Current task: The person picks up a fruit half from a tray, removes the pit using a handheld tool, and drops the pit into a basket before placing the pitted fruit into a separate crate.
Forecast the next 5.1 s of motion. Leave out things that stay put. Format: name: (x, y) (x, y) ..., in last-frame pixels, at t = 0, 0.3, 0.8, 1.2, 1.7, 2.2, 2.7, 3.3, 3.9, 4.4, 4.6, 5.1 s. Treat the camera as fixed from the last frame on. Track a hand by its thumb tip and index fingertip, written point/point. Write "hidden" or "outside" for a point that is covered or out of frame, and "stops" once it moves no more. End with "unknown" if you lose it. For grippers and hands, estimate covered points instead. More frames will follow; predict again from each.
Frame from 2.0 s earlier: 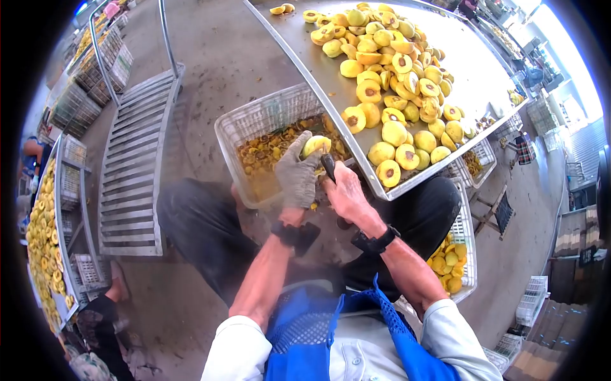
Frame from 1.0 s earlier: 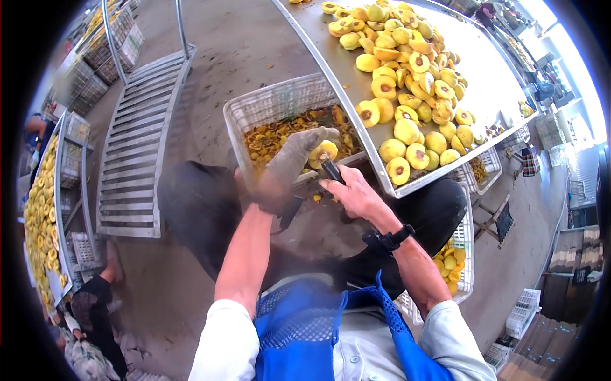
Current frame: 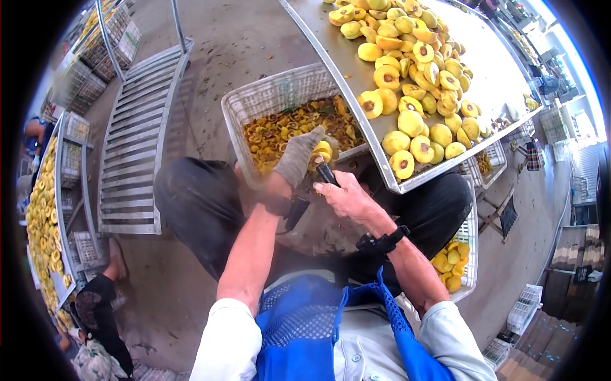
black-handled pitting knife: (325, 172) (322, 169) (321, 166) (326, 157) (336, 165) (327, 171) (494, 150) (475, 58) (431, 23) (422, 34) (426, 43) (434, 59)
yellow peach half: (322, 152) (319, 151) (317, 148) (312, 145) (291, 136) (510, 207) hidden hidden hidden hidden hidden hidden
heap of peach halves: (418, 76) (418, 76) (418, 76) (418, 76) (418, 76) (418, 76) (418, 76) (418, 63) (406, 63) (398, 84) (399, 98) (402, 107)
left hand: (319, 127)/(331, 140) (313, 125)/(328, 138) (311, 122)/(326, 133) (295, 123)/(319, 125) (273, 115)/(293, 115) (495, 158)/(494, 137) (368, 33)/(355, 28) (388, 12)/outside (390, 5)/(381, 5) (401, 27)/(390, 29) (403, 38)/(399, 38) (406, 54)/(409, 52)
right hand: (317, 186)/(331, 191) (318, 179)/(331, 185) (318, 173)/(330, 182) (324, 163)/(331, 173) (326, 166)/(335, 174) (322, 182)/(323, 186) (486, 154)/(482, 159) (471, 59)/(475, 66) (427, 24)/(429, 27) (423, 36)/(423, 39) (427, 45)/(425, 48) (434, 61)/(434, 60)

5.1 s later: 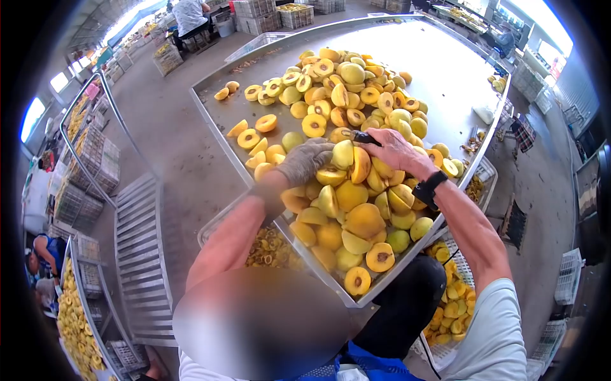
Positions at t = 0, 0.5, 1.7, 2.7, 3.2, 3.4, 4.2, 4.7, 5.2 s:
black-handled pitting knife: (365, 138) (394, 170) (457, 166) (455, 165) (455, 164) (455, 165) (467, 157) (297, 289) (283, 293)
yellow peach half: hidden hidden hidden hidden hidden (356, 135) (289, 200) (267, 278) (265, 281)
heap of peach halves: (355, 198) (363, 215) (354, 204) (354, 204) (353, 200) (352, 198) (354, 193) stops
left hand: (331, 153)/(336, 144) (343, 178)/(354, 163) (282, 128)/(270, 118) (332, 98)/(318, 83) (353, 113)/(345, 111) (360, 137)/(353, 127) (286, 196)/(296, 173) (260, 279)/(265, 258) (265, 283)/(255, 264)
right hand: (364, 144)/(367, 138) (388, 178)/(392, 169) (453, 165)/(458, 167) (453, 166)/(458, 169) (453, 165)/(458, 167) (453, 166)/(458, 169) (458, 161)/(464, 163) (294, 300)/(309, 295) (280, 302)/(294, 299)

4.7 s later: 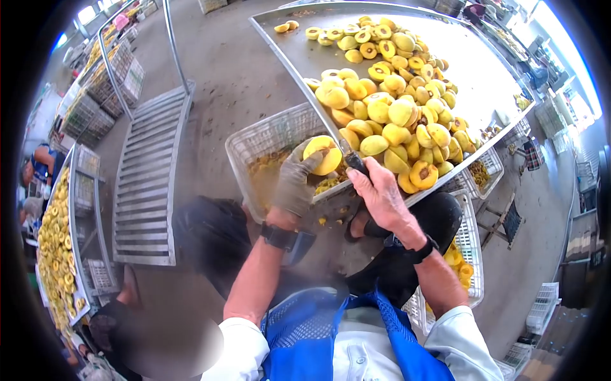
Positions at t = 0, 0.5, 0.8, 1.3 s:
black-handled pitting knife: (355, 162) (332, 174) (333, 175) (331, 183)
yellow peach half: (322, 154) (312, 165) (313, 167) (313, 172)
left hand: (319, 149)/(323, 138) (313, 164)/(304, 149) (316, 166)/(304, 153) (321, 170)/(306, 160)
right hand: (352, 170)/(361, 175) (326, 182)/(341, 183) (329, 184)/(342, 185) (332, 195)/(341, 192)

